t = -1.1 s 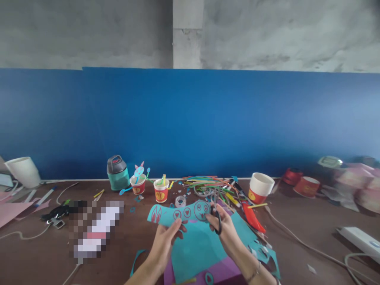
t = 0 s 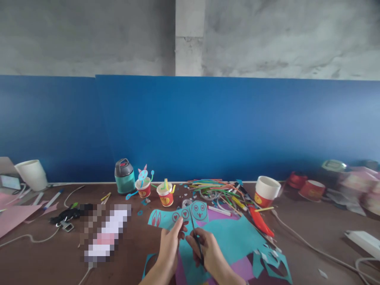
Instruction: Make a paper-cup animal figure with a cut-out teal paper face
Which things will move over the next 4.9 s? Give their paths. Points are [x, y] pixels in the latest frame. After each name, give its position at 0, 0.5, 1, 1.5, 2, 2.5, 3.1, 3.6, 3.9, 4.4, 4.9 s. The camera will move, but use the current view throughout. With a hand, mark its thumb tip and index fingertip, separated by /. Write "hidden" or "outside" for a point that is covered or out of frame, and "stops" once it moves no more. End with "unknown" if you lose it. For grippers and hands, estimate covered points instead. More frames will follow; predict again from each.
black-handled scissors: [197, 236] [204, 228] [205, 226] [197, 240] [196, 241] [197, 239] [204, 227] [206, 225] [203, 228] [200, 232] [199, 232]
teal paper piece with red drawings: [178, 215] [176, 218] [177, 210] [182, 213] [181, 214] [177, 218] [188, 226] [194, 221] [187, 218] stops
left hand: [183, 218]/[184, 226] [188, 221]/[187, 232] [179, 214]/[178, 226] [184, 217]/[186, 232] [185, 218]/[186, 232] [188, 222]/[188, 236] [202, 244]/[199, 248] [191, 225]/[188, 231] [186, 220]/[184, 226] [186, 220]/[184, 224] [185, 219]/[182, 224]
right hand: [183, 236]/[189, 245] [193, 226]/[194, 231] [196, 225]/[196, 227] [188, 245]/[189, 246] [183, 245]/[190, 250] [185, 244]/[188, 249] [197, 227]/[199, 232] [196, 227]/[201, 235] [195, 229]/[194, 233] [191, 236]/[192, 241] [191, 237]/[191, 241]

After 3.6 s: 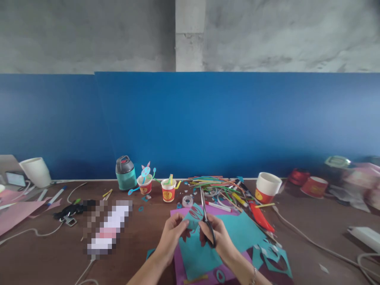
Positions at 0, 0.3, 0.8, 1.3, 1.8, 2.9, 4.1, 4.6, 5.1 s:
black-handled scissors: [206, 220] [203, 222] [200, 227] [199, 227] [198, 227] [197, 225] stops
teal paper piece with red drawings: [194, 216] [187, 213] [186, 213] [186, 213] [182, 212] stops
left hand: [191, 220]/[188, 226] [186, 215]/[184, 221] [186, 215]/[184, 219] [185, 214]/[182, 219] [192, 210]/[189, 220] [189, 211]/[187, 219] [191, 213]/[186, 221] [191, 212]/[186, 221] [191, 211]/[187, 218]
right hand: [196, 221]/[201, 230] [194, 224]/[194, 228] [191, 230]/[192, 236] [190, 231]/[191, 235] [190, 230]/[190, 234] [187, 227]/[190, 234] [188, 227]/[192, 234] stops

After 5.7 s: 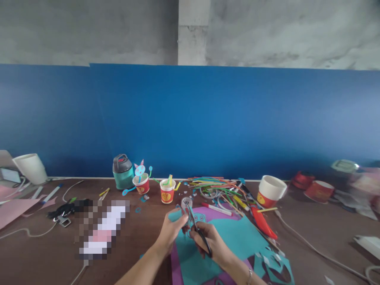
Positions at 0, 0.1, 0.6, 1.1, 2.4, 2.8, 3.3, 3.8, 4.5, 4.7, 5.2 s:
teal paper piece with red drawings: [179, 214] [179, 214] [179, 213] [179, 213] [189, 204] [190, 205] [191, 205] [190, 205] [190, 206] [187, 210] [187, 212]

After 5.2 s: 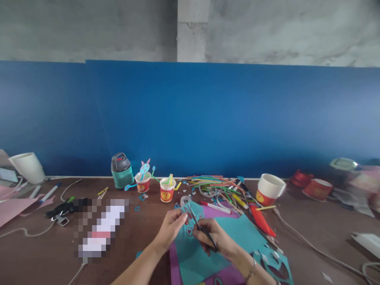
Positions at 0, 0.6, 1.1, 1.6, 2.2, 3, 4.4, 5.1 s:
left hand: [188, 213]/[187, 224] [191, 216]/[188, 230] [191, 211]/[190, 217] stops
right hand: [190, 232]/[195, 238] [194, 224]/[196, 231] [187, 234]/[190, 234] [187, 234]/[191, 236] [186, 233]/[191, 236] [188, 232]/[192, 236] stops

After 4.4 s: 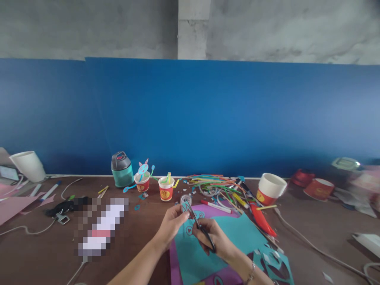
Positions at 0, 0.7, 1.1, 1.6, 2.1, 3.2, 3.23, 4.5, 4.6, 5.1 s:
black-handled scissors: [199, 226] [199, 226] [199, 227] [199, 227] [199, 227] [209, 216] [210, 216] [198, 226] stops
teal paper piece with red drawings: [185, 207] [186, 207] [186, 208] [186, 208] [187, 210] [194, 214] [195, 214] [187, 208] stops
left hand: [192, 212]/[192, 216] [191, 210]/[191, 219] [192, 211]/[189, 220] [191, 212]/[189, 220] [191, 213]/[189, 222] [196, 218]/[193, 221] [196, 219]/[193, 221] [190, 211]/[185, 216] stops
right hand: [190, 229]/[195, 236] [189, 230]/[194, 237] [189, 231]/[193, 236] [190, 230]/[194, 237] [190, 230]/[194, 237] [201, 214]/[202, 221] [201, 214]/[203, 221] [190, 231]/[191, 233] [190, 231]/[192, 234] [190, 231]/[194, 236]

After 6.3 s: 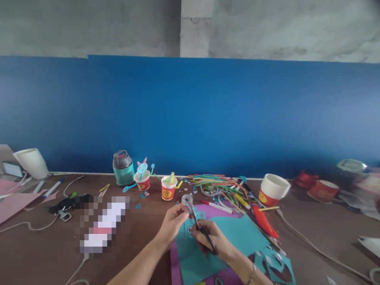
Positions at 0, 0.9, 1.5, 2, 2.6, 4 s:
teal paper piece with red drawings: [188, 209] [189, 211] [189, 212] [189, 215] [188, 217] [189, 220]
left hand: [191, 213]/[190, 217] [192, 215]/[190, 221] [191, 217]/[189, 221] [190, 220]/[188, 223] [188, 222]/[186, 224] [188, 223]/[185, 225]

